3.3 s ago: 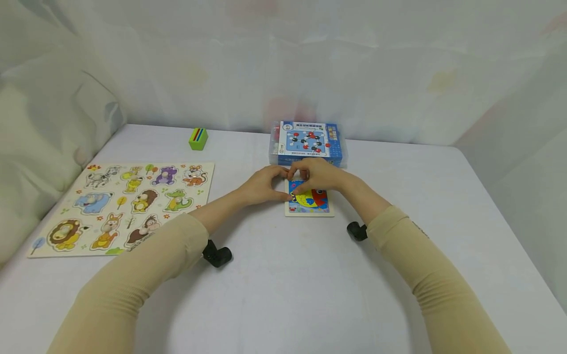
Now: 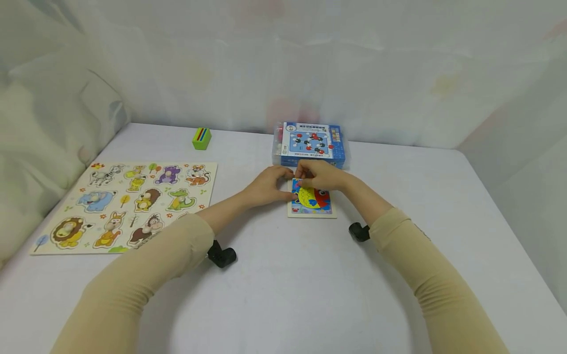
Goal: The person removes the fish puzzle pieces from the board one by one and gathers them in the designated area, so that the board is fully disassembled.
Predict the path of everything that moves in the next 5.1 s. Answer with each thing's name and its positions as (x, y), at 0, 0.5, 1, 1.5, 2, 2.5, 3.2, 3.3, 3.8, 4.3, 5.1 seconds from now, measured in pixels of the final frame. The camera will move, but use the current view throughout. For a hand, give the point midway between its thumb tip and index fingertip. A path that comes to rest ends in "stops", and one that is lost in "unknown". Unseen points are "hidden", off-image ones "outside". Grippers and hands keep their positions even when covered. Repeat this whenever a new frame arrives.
mostly blue jigsaw piece: (297, 184) (297, 182) (303, 174) (346, 158) (365, 170) (365, 179) stops
right hand: (291, 182) (292, 181) (300, 169) (342, 153) (359, 165) (360, 173) (359, 176) (359, 176) (358, 177) (360, 171) (326, 165)

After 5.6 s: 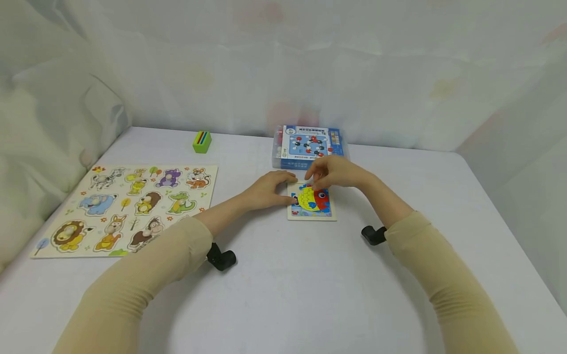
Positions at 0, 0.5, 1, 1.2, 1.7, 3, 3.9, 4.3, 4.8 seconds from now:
yellow and blue jigsaw piece: (307, 189) (307, 189) (307, 189) (307, 189) (307, 189) (308, 188) (308, 187) (308, 184) (332, 163)
right hand: (304, 184) (300, 191) (299, 191) (299, 191) (300, 192) (300, 189) (300, 187) (301, 178) (325, 157)

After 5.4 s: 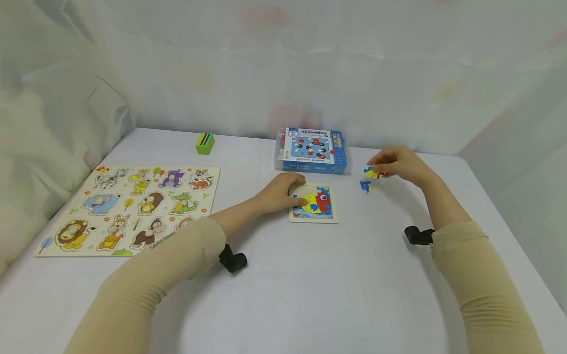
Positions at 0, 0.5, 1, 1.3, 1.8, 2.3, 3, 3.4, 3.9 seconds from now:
yellow and blue jigsaw piece: (371, 172) (380, 182) (379, 184) (380, 185) (382, 186) stops
right hand: (366, 167) (375, 175) (374, 180) (374, 181) (375, 180) (368, 165) (340, 172) (326, 176) (315, 183)

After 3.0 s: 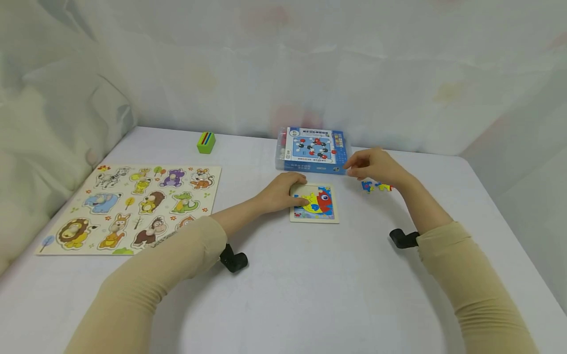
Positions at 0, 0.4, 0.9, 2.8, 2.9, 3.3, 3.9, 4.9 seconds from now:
red and blue fish-eye jigsaw piece: (325, 193) (325, 193) (325, 193) (325, 193) (325, 193) (325, 191) (325, 190) (342, 172)
right hand: (341, 172) (327, 176) (317, 183) (315, 196) (315, 196) (315, 195) (314, 192) (336, 169)

